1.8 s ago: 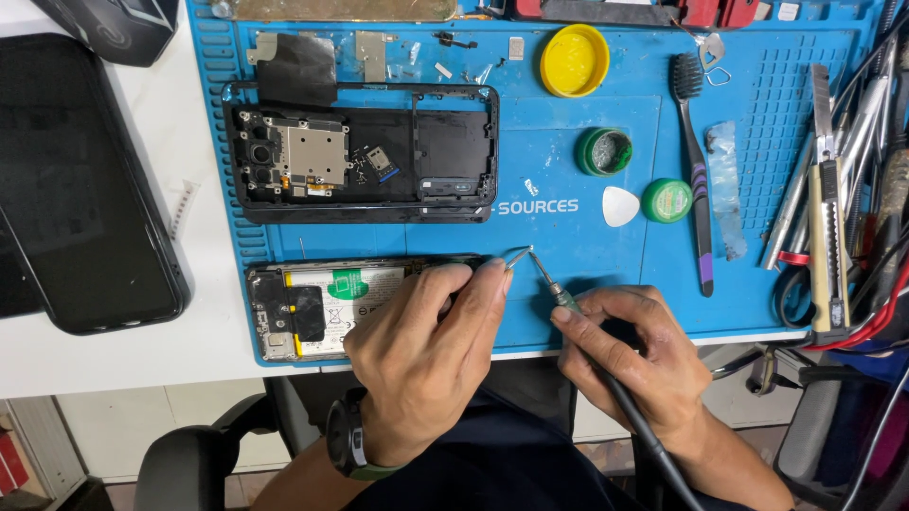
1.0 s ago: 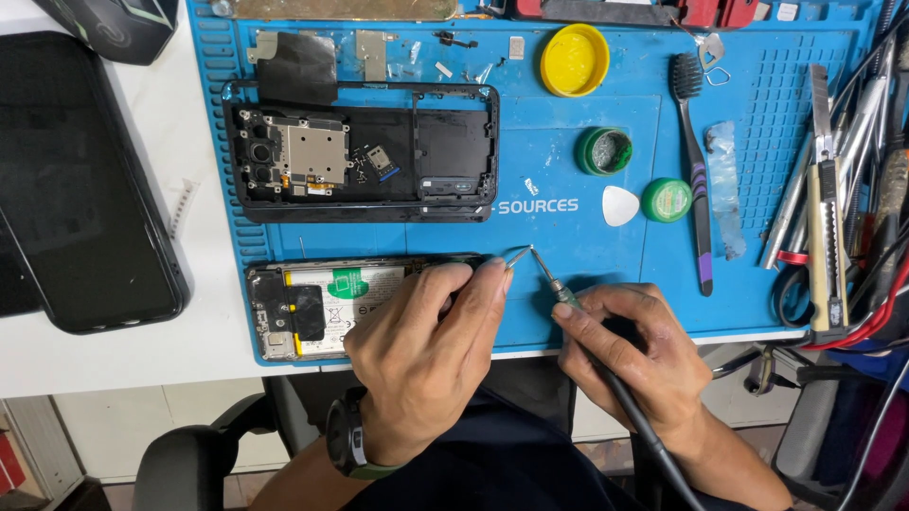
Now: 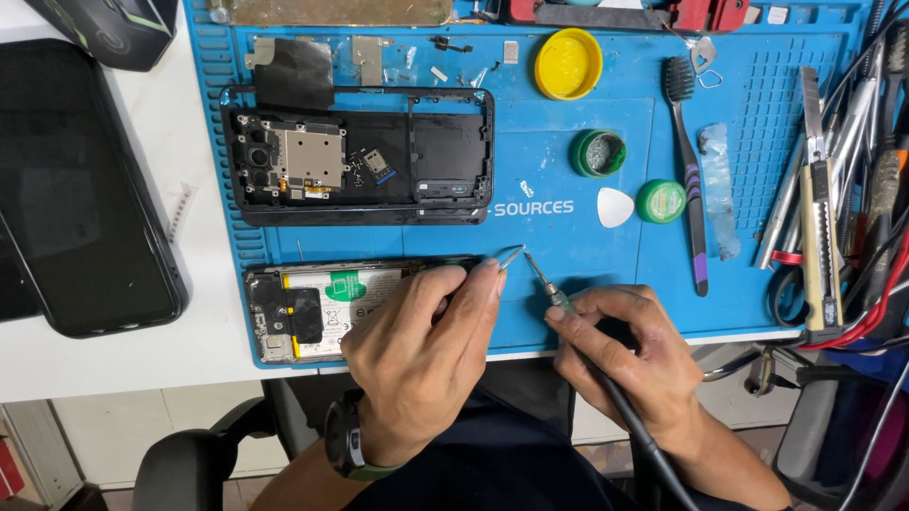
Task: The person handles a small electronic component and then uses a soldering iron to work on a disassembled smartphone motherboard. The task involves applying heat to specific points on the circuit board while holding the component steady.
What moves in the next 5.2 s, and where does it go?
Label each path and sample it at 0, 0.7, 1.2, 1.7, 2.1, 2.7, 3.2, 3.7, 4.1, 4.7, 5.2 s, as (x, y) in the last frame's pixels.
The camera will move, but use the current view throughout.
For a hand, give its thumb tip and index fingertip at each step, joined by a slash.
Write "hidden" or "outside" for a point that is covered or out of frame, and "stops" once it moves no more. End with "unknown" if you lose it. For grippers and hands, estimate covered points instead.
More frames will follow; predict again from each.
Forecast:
soldering iron with green grip: (602, 378) (601, 375) (600, 373) (608, 371) (625, 372) (631, 377) (632, 378) (630, 379) (632, 378) (631, 380) (656, 385)
curved metal tweezers: (503, 264) (503, 263) (501, 265) (498, 268) (505, 273) (508, 281) (501, 271) (507, 270) (500, 265) (503, 285) hidden
tiny electronic component: (524, 246) (524, 247) (522, 248) (523, 249) (527, 259) (534, 264) stops
left hand: (500, 270)/(494, 270) (502, 271)/(496, 272) (500, 274)/(494, 276) (494, 276)/(491, 277) (503, 283)/(500, 278) (507, 295)/(501, 289) (503, 289)/(496, 274) (505, 283)/(503, 276) (495, 280)/(501, 279) (500, 307)/(492, 278) (590, 137)/(587, 171)
right hand: (563, 331)/(556, 309) (560, 331)/(556, 308) (560, 329)/(558, 308) (563, 328)/(571, 306) (579, 326)/(596, 307) (580, 333)/(597, 311) (581, 331)/(596, 312) (580, 332)/(597, 313) (581, 332)/(599, 315) (583, 331)/(601, 315) (618, 335)/(640, 315)

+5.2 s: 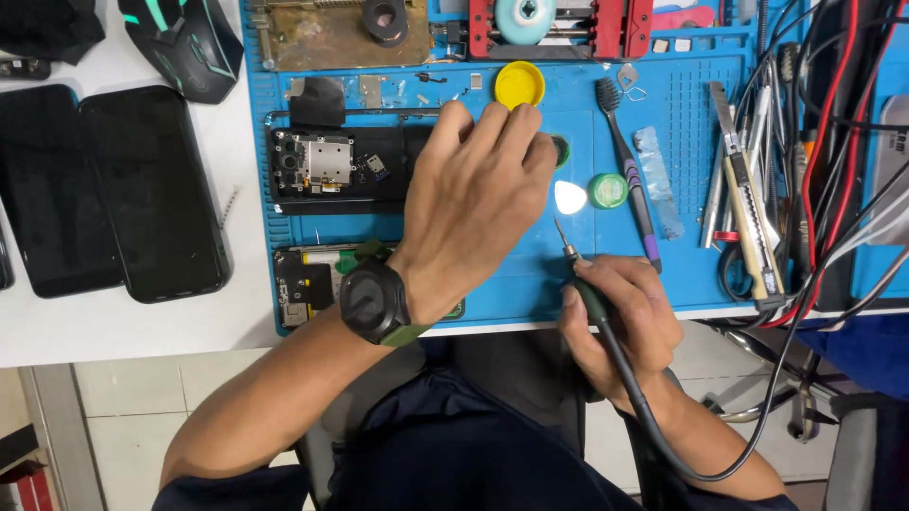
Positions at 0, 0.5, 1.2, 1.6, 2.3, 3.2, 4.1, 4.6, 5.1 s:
soldering iron with green grip: (604, 329) (603, 329) (572, 325) (559, 317) stops
left hand: (524, 124)/(525, 151) (517, 122)/(523, 152) (466, 240)/(460, 247) (464, 237)/(460, 240) stops
right hand: (571, 290)/(586, 271) (569, 288)/(584, 270) (532, 296)/(538, 269) (521, 287)/(525, 263) (522, 289)/(518, 267) stops

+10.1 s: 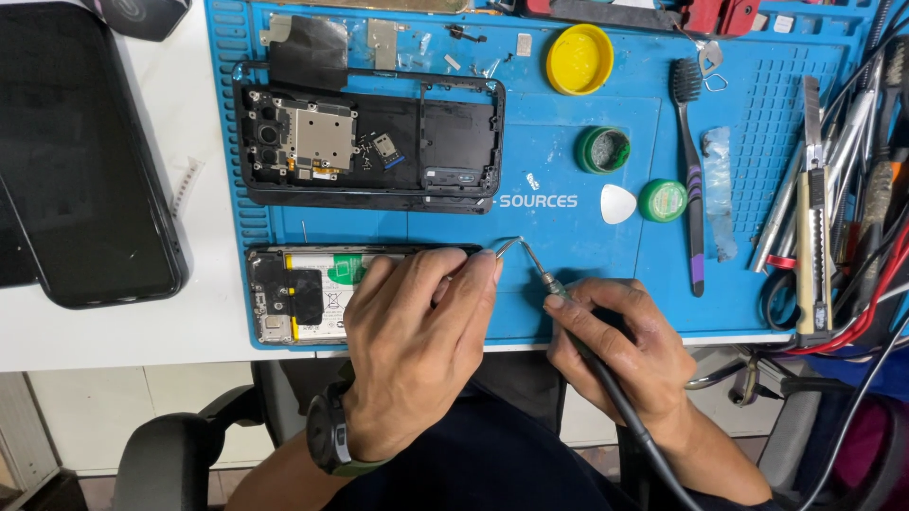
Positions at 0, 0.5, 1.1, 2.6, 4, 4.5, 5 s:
soldering iron with green grip: (598, 366) (597, 365) (595, 361) (591, 374) (698, 283) (661, 373) (586, 365)
right hand: (557, 316)/(554, 300) (553, 316)/(553, 298) (557, 319)/(567, 303) (548, 318)/(544, 300) (642, 218)/(659, 195) (607, 342)/(622, 307) (547, 329)/(548, 306)

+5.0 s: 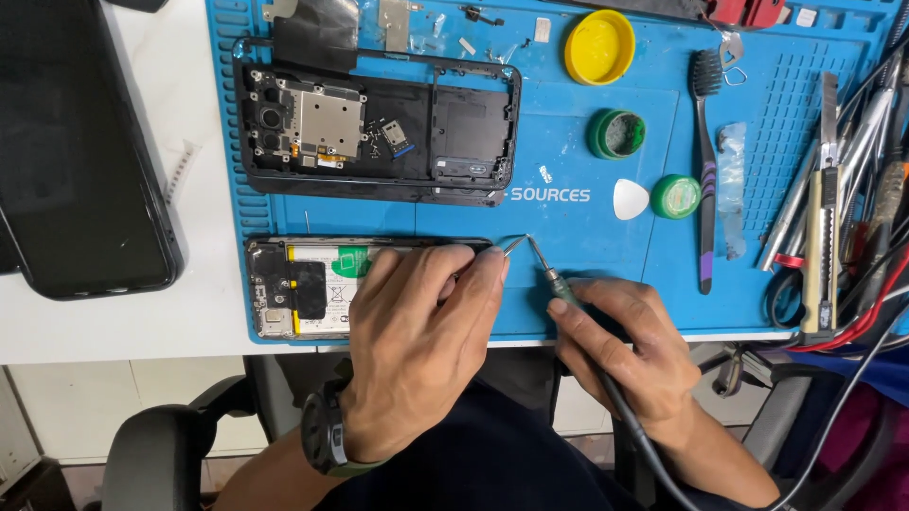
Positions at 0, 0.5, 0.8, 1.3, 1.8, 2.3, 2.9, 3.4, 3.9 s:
curved metal tweezers: (506, 248) (505, 249) (506, 249) (506, 248) (506, 248) (506, 249) (502, 250) (340, 249) (257, 242)
left hand: (501, 260)/(499, 260) (502, 261)/(501, 261) (504, 261)/(499, 258) (504, 261)/(502, 257) (502, 260)/(502, 258) (503, 261)/(502, 259) (496, 262)/(497, 261) (331, 270)/(320, 242) (257, 252)/(244, 249)
right hand: (556, 326)/(559, 303) (556, 323)/(560, 303) (559, 327)/(562, 307) (555, 326)/(559, 302) (558, 323)/(562, 303) (558, 324)/(562, 305) (556, 325)/(560, 303) (569, 324)/(585, 312) (561, 321)/(579, 308)

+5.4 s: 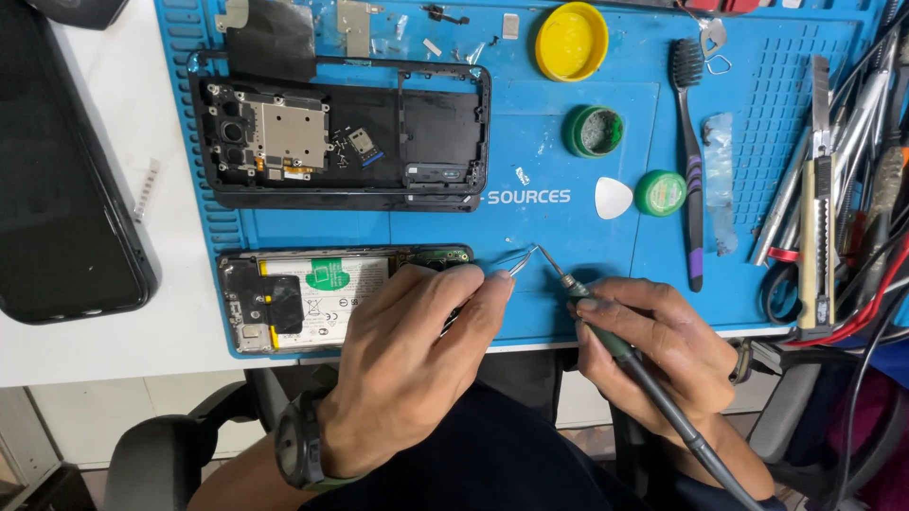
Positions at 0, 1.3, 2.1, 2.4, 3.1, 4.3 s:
soldering iron with green grip: (635, 369) (583, 358) (577, 359) stops
curved metal tweezers: (504, 265) (462, 250) stops
tiny electronic component: (535, 246) (535, 246) (504, 238) stops
left hand: (501, 293)/(499, 285) (454, 265)/(456, 261) stops
right hand: (577, 332)/(593, 308) (536, 320)/(547, 302) (534, 322)/(544, 303) stops

